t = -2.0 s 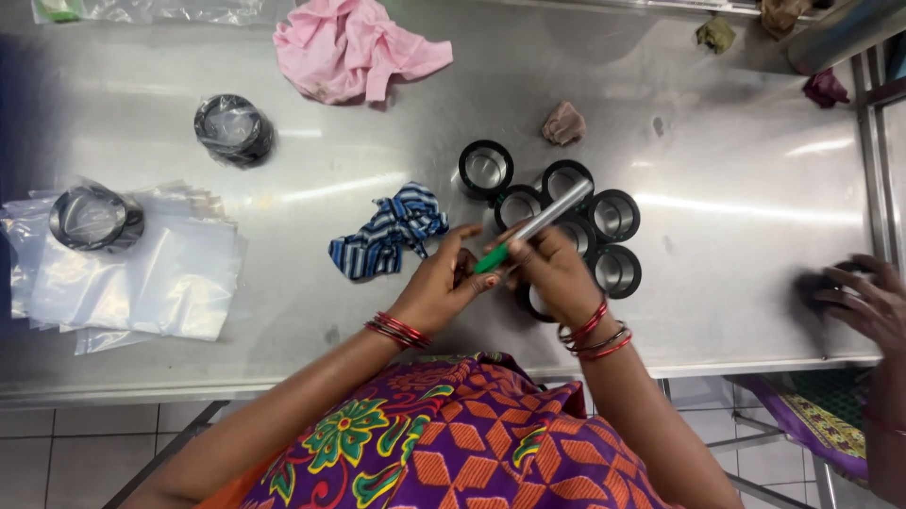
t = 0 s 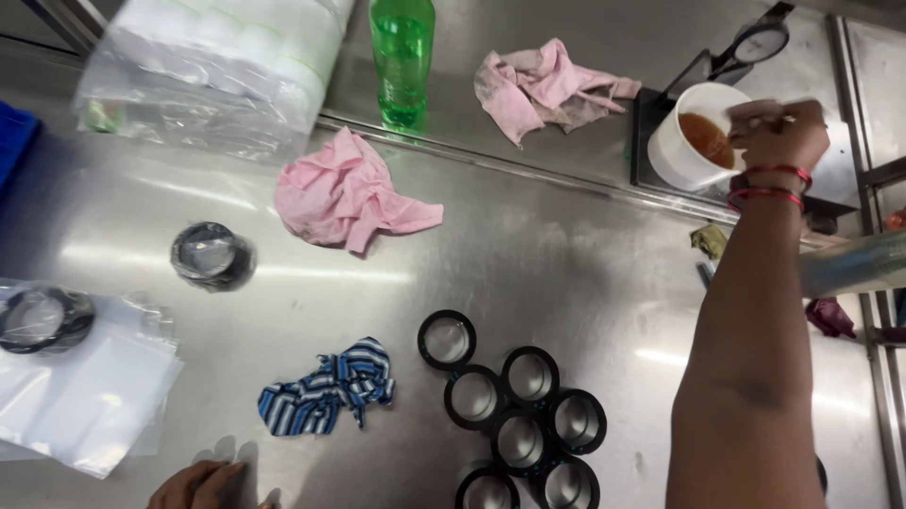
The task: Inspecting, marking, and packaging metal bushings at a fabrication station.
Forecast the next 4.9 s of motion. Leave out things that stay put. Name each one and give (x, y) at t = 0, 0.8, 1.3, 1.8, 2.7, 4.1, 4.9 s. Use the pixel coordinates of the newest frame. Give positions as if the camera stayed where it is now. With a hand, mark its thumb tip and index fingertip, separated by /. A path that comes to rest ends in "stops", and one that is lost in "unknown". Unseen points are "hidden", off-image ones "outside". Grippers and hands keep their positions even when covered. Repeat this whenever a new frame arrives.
small brownish-pink rag: (750, 120) (521, 360) (414, 404) (386, 450) (483, 476) (551, 493) (433, 474)
black metal bushing: (447, 339) (447, 339) (369, 359) (361, 432) (211, 361) stops
black metal bushing: (473, 396) (473, 396) (473, 396) (473, 396) (431, 424) (221, 458) (221, 458)
black metal bushing: (529, 376) (529, 376) (529, 376) (529, 376) (529, 376) (529, 376) outside
left hand: (267, 489)/(229, 459) (280, 433)/(287, 345) (364, 383)/(361, 343) (356, 477)/(369, 391) (429, 455)/(449, 380) (434, 420)/(497, 376) outside/(381, 435)
right hand: (772, 107)/(784, 106) (536, 384)/(534, 355) (419, 428)/(435, 393) (373, 463)/(405, 386) (495, 500)/(502, 469) outside/(563, 474) (424, 492)/(458, 403)

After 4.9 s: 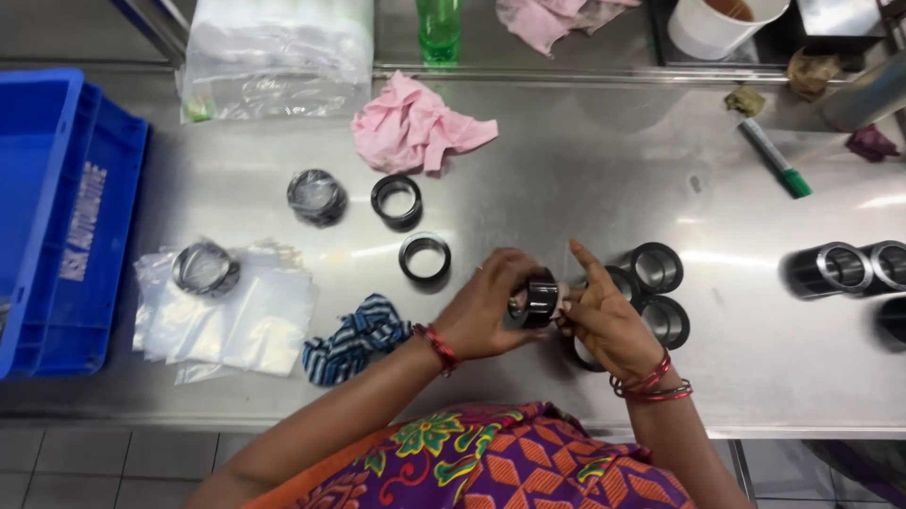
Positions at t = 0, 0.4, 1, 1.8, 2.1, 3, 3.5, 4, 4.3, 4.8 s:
small brownish-pink rag: (565, 300) (619, 292) (670, 309) (575, 312) (587, 308) (620, 299) (574, 302) (624, 310) (679, 335) (644, 326)
black metal bushing: (535, 298) (512, 261) (472, 211) stops
black metal bushing: (619, 286) (619, 286) (604, 294) (553, 301) (564, 305) (530, 217) stops
black metal bushing: (655, 267) (655, 267) (655, 267) (655, 267) (655, 267) (581, 281) (553, 294) (510, 306) (475, 291) (475, 291)
black metal bushing: (585, 348) (585, 348) (585, 348) (585, 348) (585, 348) (585, 348) (585, 348) (585, 348) (608, 362) (571, 327)
left hand: (551, 329)/(527, 258) (520, 286)/(509, 233) (560, 323)/(626, 282) (561, 329)/(550, 288) (571, 336)/(563, 285) (591, 279)/(574, 261) (555, 316)/(551, 268) (508, 328)/(512, 285) (579, 393)/(605, 339) (577, 306)/(568, 308)
right hand: (565, 306)/(571, 245) (642, 306)/(663, 261) (679, 325)/(698, 286) (581, 318)/(580, 261) (580, 322)/(585, 266) (617, 328)/(636, 281) (573, 301)/(570, 251) (652, 327)/(657, 277) (693, 351)/(697, 312) (589, 343)/(604, 276)

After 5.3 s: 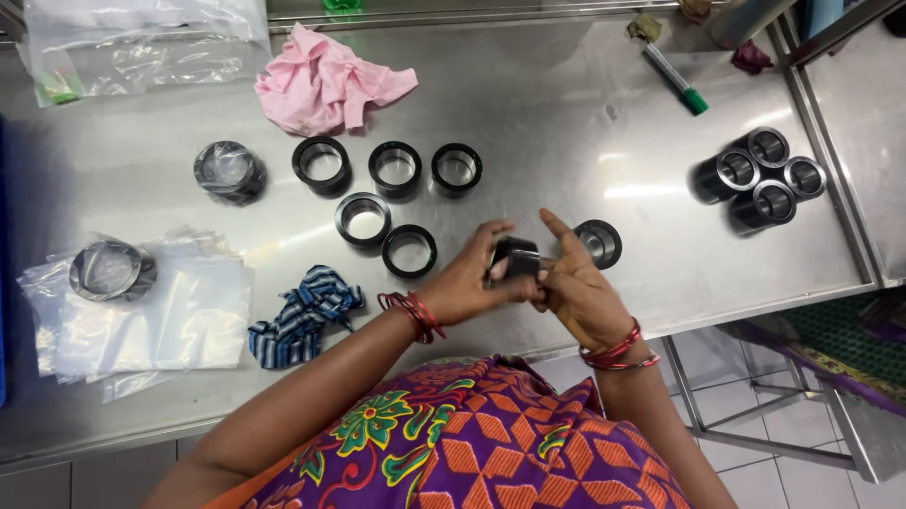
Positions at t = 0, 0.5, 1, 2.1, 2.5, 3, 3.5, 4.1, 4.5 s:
small brownish-pink rag: (545, 269) (628, 279) (632, 294) (646, 243) (651, 228) (582, 259) (562, 277) (587, 274) (658, 205)
black metal bushing: (596, 245) (596, 245) (583, 250) (546, 280) (509, 287) (454, 307) stops
black metal bushing: (515, 264) (471, 251) (440, 242) stops
black metal bushing: (725, 174) (725, 174) (725, 174) (725, 174) (725, 174) (628, 205) (560, 244) (571, 264) (541, 208)
black metal bushing: (763, 148) (763, 148) (763, 148) (763, 148) (763, 148) (763, 148) (763, 148) (763, 148) (713, 146)
left hand: (525, 299)/(518, 230) (478, 269)/(476, 231) (582, 279)/(559, 238) (546, 314)/(547, 252) (506, 320)/(518, 274) (546, 268)/(553, 209) (565, 234)/(539, 232) (570, 298)/(575, 237) (532, 248)/(549, 191)
right hand: (540, 274)/(542, 215) (638, 295)/(653, 253) (635, 312)/(660, 267) (557, 292)/(554, 236) (660, 226)/(681, 192) (608, 261)/(604, 221) (572, 289)/(593, 234) (587, 276)/(586, 223) (686, 186)/(704, 149)

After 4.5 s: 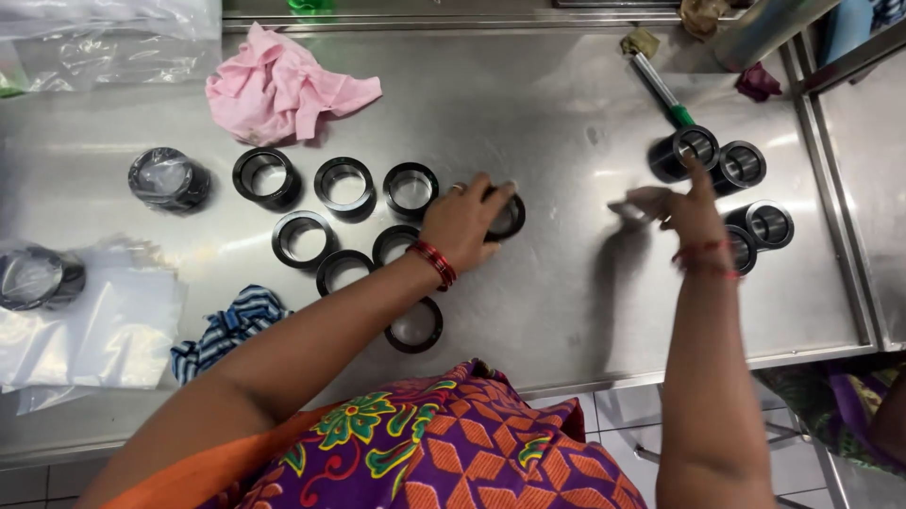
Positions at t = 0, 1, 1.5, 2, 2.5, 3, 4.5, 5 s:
small brownish-pink rag: (633, 211) (579, 299) (542, 311) (560, 282) (617, 305) (609, 320) (606, 285) (592, 281)
black metal bushing: (501, 212) (472, 202) stops
black metal bushing: (685, 151) (510, 267) (510, 304) (504, 281) (427, 266) stops
black metal bushing: (732, 250) (732, 250) (732, 250) (732, 250) (658, 265) (501, 309) (455, 329) (455, 329)
black metal bushing: (764, 226) (764, 226) (764, 226) (764, 226) (764, 226) (764, 226) (653, 246) (551, 272)
left hand: (493, 254)/(511, 194) (525, 293)/(506, 250) (525, 323)/(519, 266) (516, 319)/(517, 255) (512, 307)/(529, 271) (547, 317)/(528, 267) (541, 305)/(543, 259) (566, 272)/(537, 252)
right hand: (661, 192)/(681, 154) (586, 318)/(595, 271) (537, 319)/(547, 258) (587, 288)/(619, 247) (644, 302)/(654, 263) (621, 333)/(645, 289) (630, 288)/(635, 240) (599, 304)/(619, 254)

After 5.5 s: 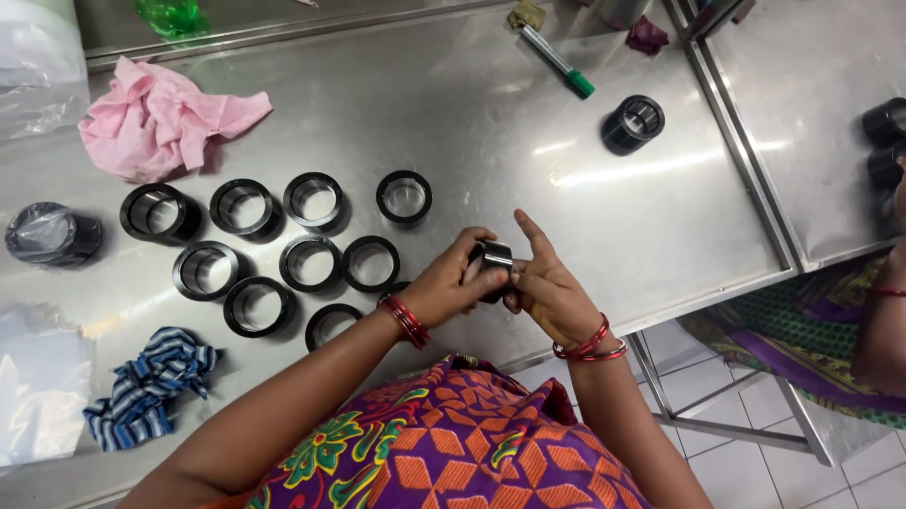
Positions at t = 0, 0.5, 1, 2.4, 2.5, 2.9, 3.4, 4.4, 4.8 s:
silver marker with green cap: (556, 61) (556, 61) (556, 61) (556, 61) (556, 61) (539, 79) (439, 234) (400, 138) (388, 151)
small brownish-pink rag: (518, 271) (574, 204) (552, 246) (506, 130) (493, 82) (443, 44) stops
black metal bushing: (633, 123) (633, 123) (541, 203) (407, 137) (382, 135) (357, 162) stops
black metal bushing: (490, 270) (467, 260) (422, 250) stops
left hand: (502, 290)/(493, 231) (478, 291)/(486, 245) (507, 266)/(502, 198) (442, 163)/(405, 104) (418, 158)/(383, 108) (366, 158)/(328, 114) (442, 285)/(432, 288) (321, 313)/(334, 334) (320, 311)/(326, 336)
right hand: (517, 277)/(520, 215) (598, 184)/(599, 153) (578, 243)/(558, 210) (528, 137)/(511, 103) (522, 101)/(498, 67) (560, 99)/(571, 87) (450, 244)/(444, 242) (395, 151)/(400, 144) (389, 158)/(396, 150)

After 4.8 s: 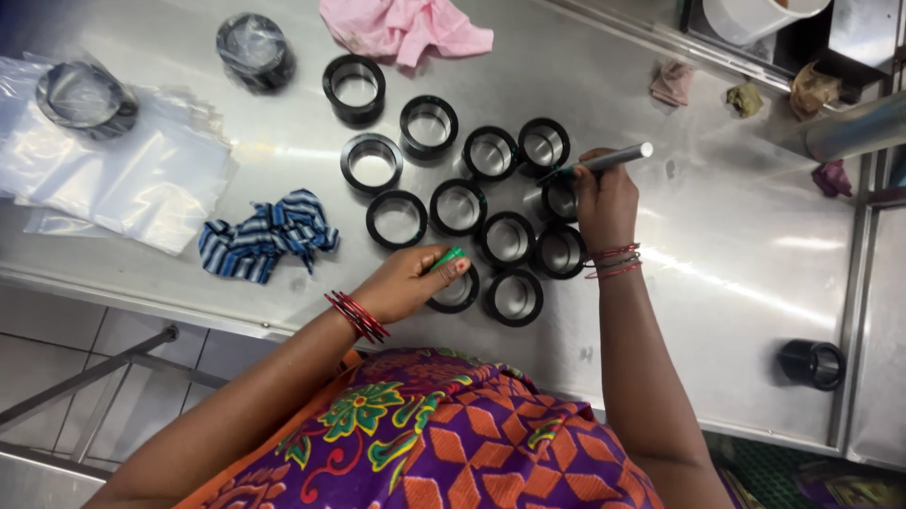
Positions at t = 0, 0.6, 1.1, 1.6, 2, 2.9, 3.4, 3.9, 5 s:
silver marker with green cap: (602, 161) (560, 202) (614, 223) (611, 256) (581, 282) (463, 242) (617, 175) (574, 146) (574, 146)
blue striped cloth: (268, 235) (268, 235) (268, 235) (268, 235) (268, 235) (268, 235) (268, 235) (283, 234) (382, 189)
left hand: (464, 264)/(445, 285) (449, 257)/(434, 278) (441, 244)/(416, 265) (439, 242)/(426, 265) (452, 266)/(450, 264) (455, 278)/(454, 265) (346, 216)/(333, 167) (313, 250)/(342, 219) (269, 168)/(314, 144)
right hand: (578, 162)/(586, 158) (528, 210)/(532, 199) (581, 223)/(587, 218) (577, 257)/(579, 252) (552, 273)/(557, 267) (479, 252)/(470, 243) (623, 189)/(634, 201) (635, 185)/(645, 184) (438, 163)/(406, 159)

